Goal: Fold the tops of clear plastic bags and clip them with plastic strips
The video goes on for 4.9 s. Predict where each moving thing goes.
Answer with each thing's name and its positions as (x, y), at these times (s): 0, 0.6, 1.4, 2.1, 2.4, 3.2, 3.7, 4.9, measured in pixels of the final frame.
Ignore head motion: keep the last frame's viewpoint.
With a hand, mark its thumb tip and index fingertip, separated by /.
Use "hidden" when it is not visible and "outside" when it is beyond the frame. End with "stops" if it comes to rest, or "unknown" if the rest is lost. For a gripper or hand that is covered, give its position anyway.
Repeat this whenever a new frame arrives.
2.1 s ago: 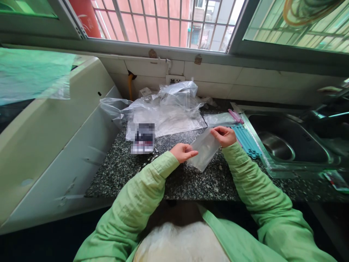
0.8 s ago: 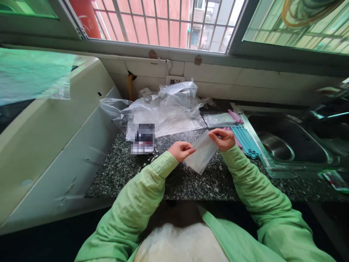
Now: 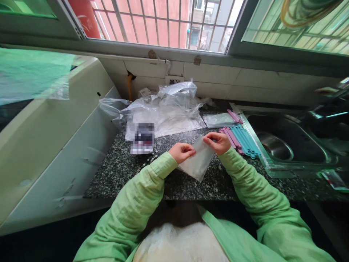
small clear plastic bag: (197, 159) (194, 164) (193, 164) (193, 161) (193, 160) (190, 153) (187, 154) hidden
teal plastic sealing clip: hidden hidden hidden hidden hidden (241, 127) (196, 137) (193, 142)
left hand: (199, 153)/(193, 156) (200, 154)/(193, 156) (201, 153)/(195, 157) (198, 150)/(189, 154) (197, 150)/(191, 153) (192, 144)/(191, 143) (191, 142)/(189, 142) unknown
right hand: (203, 138)/(203, 142) (198, 142)/(199, 146) (197, 142)/(198, 146) (216, 133)/(214, 135) (249, 139)/(250, 139) (244, 132)/(244, 133) (199, 141)/(200, 140) (196, 145)/(195, 142)

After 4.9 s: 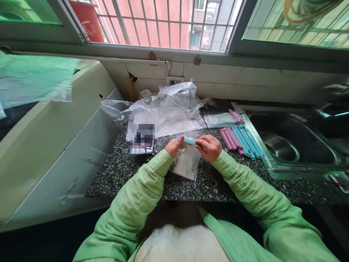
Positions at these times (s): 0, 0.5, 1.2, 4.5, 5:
small clear plastic bag: hidden (187, 164) (186, 164) (185, 157) (185, 156)
teal plastic sealing clip: (193, 143) (192, 144) (191, 144) (191, 137) (193, 136)
right hand: (196, 145)/(195, 143) (194, 148)/(195, 145) (194, 149)/(196, 146) (201, 140)/(203, 138) (205, 140)/(206, 137)

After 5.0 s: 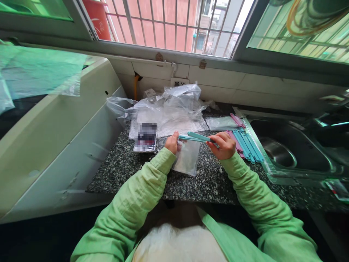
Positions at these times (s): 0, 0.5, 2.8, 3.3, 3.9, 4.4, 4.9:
teal plastic sealing clip: (196, 137) (201, 138) (216, 136) (214, 136) (211, 138) (212, 138) (220, 133)
right hand: (207, 141)/(208, 139) (211, 139)/(212, 138) (218, 136)/(216, 135) (214, 136)/(212, 135) (209, 137)/(209, 136) (207, 137)/(208, 141) (216, 132)/(216, 135)

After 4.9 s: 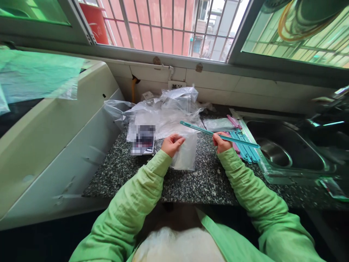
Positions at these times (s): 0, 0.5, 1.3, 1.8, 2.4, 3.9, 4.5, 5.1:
teal plastic sealing clip: (217, 135) (208, 140) (207, 141) (207, 142) (205, 140) (196, 138) (195, 138) (193, 138)
left hand: (187, 139)/(182, 140) (188, 139)/(184, 140) (183, 137)/(170, 126) (184, 138)/(178, 139) stops
right hand: (213, 133)/(213, 137) (203, 138)/(205, 142) (204, 139)/(206, 143) (202, 140)/(205, 144) (201, 140)/(203, 139) (205, 143)/(203, 140) (204, 144)/(201, 139) (202, 144)/(199, 140)

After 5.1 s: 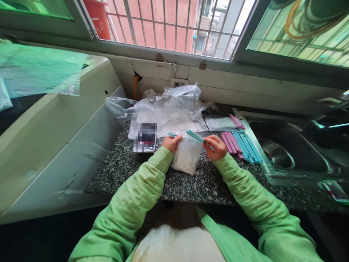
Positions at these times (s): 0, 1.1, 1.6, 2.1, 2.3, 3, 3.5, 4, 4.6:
small clear plastic bag: (187, 154) hidden (188, 155) (187, 155) (187, 155) (184, 155) (187, 164) (185, 167) (185, 167)
teal plastic sealing clip: (195, 137) (193, 137) (190, 136) (190, 137) (189, 136) (188, 138) (195, 149) stops
right hand: (204, 143)/(201, 140) (202, 143)/(199, 140) (202, 143)/(199, 140) (202, 143)/(199, 140) (201, 144)/(199, 141) (199, 146)/(197, 142) (197, 148)/(195, 145) (193, 154)/(197, 156) (193, 153)/(196, 156)

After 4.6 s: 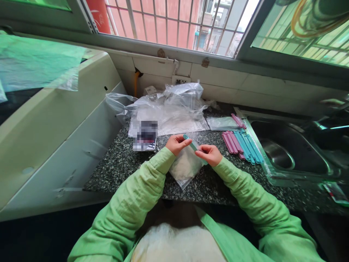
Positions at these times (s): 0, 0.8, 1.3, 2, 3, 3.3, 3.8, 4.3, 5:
small clear plastic bag: (186, 166) (189, 163) (195, 159) (197, 156) (201, 152) (205, 149) (205, 149) (196, 161) (197, 145)
teal plastic sealing clip: (194, 148) (194, 145) (198, 140) (200, 138) (206, 133) (210, 130) (209, 131) (197, 145) (196, 131)
left hand: (194, 141)/(189, 144) (193, 139)/(188, 144) (198, 146)/(191, 150) (198, 148)/(193, 151) (200, 153)/(192, 157) (200, 154)/(192, 158) (201, 154)/(190, 158) (196, 144)/(192, 143) (186, 132)/(181, 136)
right hand: (194, 152)/(197, 155) (196, 149)/(198, 151) (202, 144)/(201, 144) (205, 142)/(204, 142) (209, 137)/(208, 137) (213, 135)/(212, 135) (212, 136)/(211, 135) (200, 148)/(200, 146) (207, 139)/(206, 140)

